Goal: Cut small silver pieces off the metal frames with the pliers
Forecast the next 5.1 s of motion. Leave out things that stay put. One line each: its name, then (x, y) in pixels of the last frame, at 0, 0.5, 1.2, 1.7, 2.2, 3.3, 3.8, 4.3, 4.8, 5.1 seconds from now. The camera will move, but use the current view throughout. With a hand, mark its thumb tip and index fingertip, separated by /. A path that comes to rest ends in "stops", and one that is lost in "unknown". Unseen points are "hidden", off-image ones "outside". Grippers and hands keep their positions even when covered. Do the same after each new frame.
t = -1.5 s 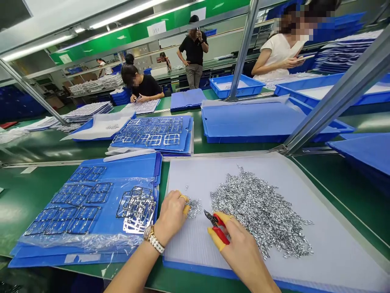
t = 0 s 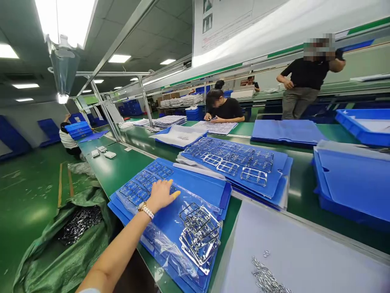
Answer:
silver metal grid frame: hidden (173, 190) (278, 281) (265, 268) (270, 277) (279, 289) (278, 288) (281, 291) outside (283, 291)
left hand: (182, 193)/(179, 185) (185, 197)/(181, 181) (272, 264)/(276, 240) (242, 229)/(265, 239) (254, 241)/(275, 247) (259, 249)/(284, 262) (260, 251)/(283, 263) (263, 254)/(288, 266) (273, 264)/(292, 272) (267, 257)/(288, 268)

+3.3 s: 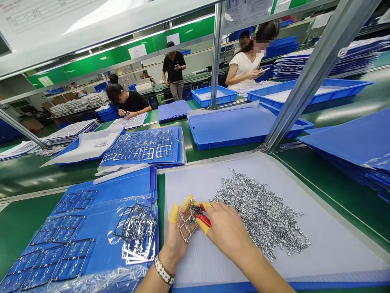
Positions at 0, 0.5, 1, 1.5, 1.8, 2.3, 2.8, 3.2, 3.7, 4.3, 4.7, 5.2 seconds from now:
red-handled cutting pliers: (202, 215) (201, 215) (203, 216) (205, 217) (201, 216) (203, 221) (201, 223) (196, 231) (201, 225) (190, 236) (193, 237) (193, 221)
silver metal grid frame: (187, 219) (187, 219) (188, 219) (190, 218) (188, 219) (184, 216) (183, 215) (181, 214) (181, 213) (187, 211) (185, 218) (184, 218)
left hand: (177, 202)/(191, 197) (177, 203)/(190, 198) (179, 204)/(192, 198) (183, 206)/(194, 199) (181, 204)/(192, 199) (170, 200)/(187, 195) (170, 200)/(185, 195) (170, 200)/(183, 195) (171, 204)/(180, 194) (169, 200)/(181, 191) (170, 197)/(186, 192) (175, 201)/(186, 194)
right hand: (203, 216)/(205, 210) (202, 216)/(203, 210) (202, 217)/(203, 209) (205, 217)/(207, 216) (205, 216)/(205, 212) (204, 222)/(206, 218) (206, 224)/(206, 220) (197, 230)/(196, 220) (199, 227)/(198, 221) (201, 233)/(186, 225) (195, 238)/(186, 222) (191, 225)/(192, 215)

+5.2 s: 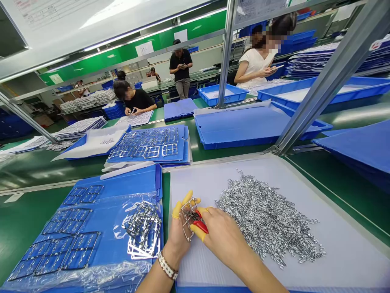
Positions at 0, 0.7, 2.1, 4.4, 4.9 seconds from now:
red-handled cutting pliers: (198, 221) (207, 219) (209, 225) hidden hidden
silver metal grid frame: (81, 250) (81, 250) (81, 250) (81, 250) (73, 257)
left hand: (181, 200)/(191, 193) (182, 200)/(195, 196) (177, 202)/(193, 196) (75, 275)/(101, 227) (84, 263)/(92, 221)
right hand: (196, 224)/(198, 215) (205, 220)/(208, 215) (209, 226)/(212, 222) unknown

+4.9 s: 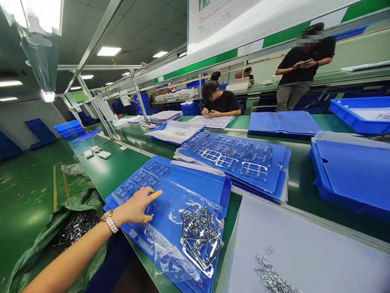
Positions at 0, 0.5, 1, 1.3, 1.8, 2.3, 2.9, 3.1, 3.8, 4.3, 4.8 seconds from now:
silver metal grid frame: (147, 208) (249, 259) outside outside outside outside outside outside outside outside (290, 292)
left hand: (150, 217)/(163, 192) (223, 214)/(251, 215) (284, 254)/(311, 271) (282, 253)/(310, 270) (282, 254)/(304, 267) (284, 258)/(310, 269) (284, 258)/(304, 267) (286, 261)/(307, 270) (282, 257)/(308, 275) (281, 257)/(317, 292) (277, 251)/(317, 286)

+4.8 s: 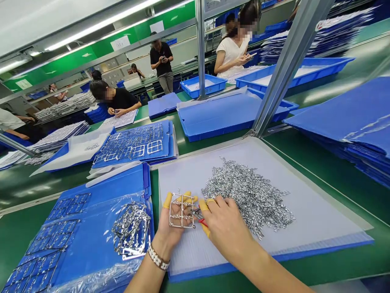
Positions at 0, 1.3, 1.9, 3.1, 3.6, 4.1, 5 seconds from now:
red-handled cutting pliers: (200, 216) (199, 199) (173, 239) (195, 213) (189, 218) (191, 218) (192, 225)
silver metal grid frame: (182, 210) (191, 213) (178, 209) (178, 218) (179, 215) (178, 216) (173, 214)
left hand: (173, 193)/(191, 193) (200, 224)/(183, 190) (168, 195)/(178, 188) (165, 196)/(181, 189) (165, 197)/(181, 190) (163, 196)/(179, 190) (160, 196)/(173, 188)
right hand: (204, 216)/(202, 205) (191, 201)/(192, 197) (181, 231)/(170, 217) (196, 214)/(197, 209) (188, 221)/(189, 210) (191, 220)/(195, 216) (193, 227)/(194, 220)

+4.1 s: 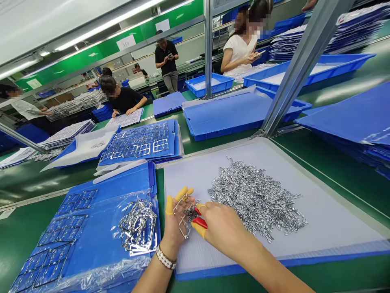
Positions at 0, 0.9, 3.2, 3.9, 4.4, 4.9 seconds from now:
red-handled cutting pliers: (198, 217) (199, 225) hidden (175, 223) (166, 223) (164, 226)
left hand: (170, 194)/(186, 189) (167, 194)/(179, 187) (168, 231)/(168, 203) (122, 212)/(121, 208) (133, 229)/(125, 208) (135, 228)/(129, 209)

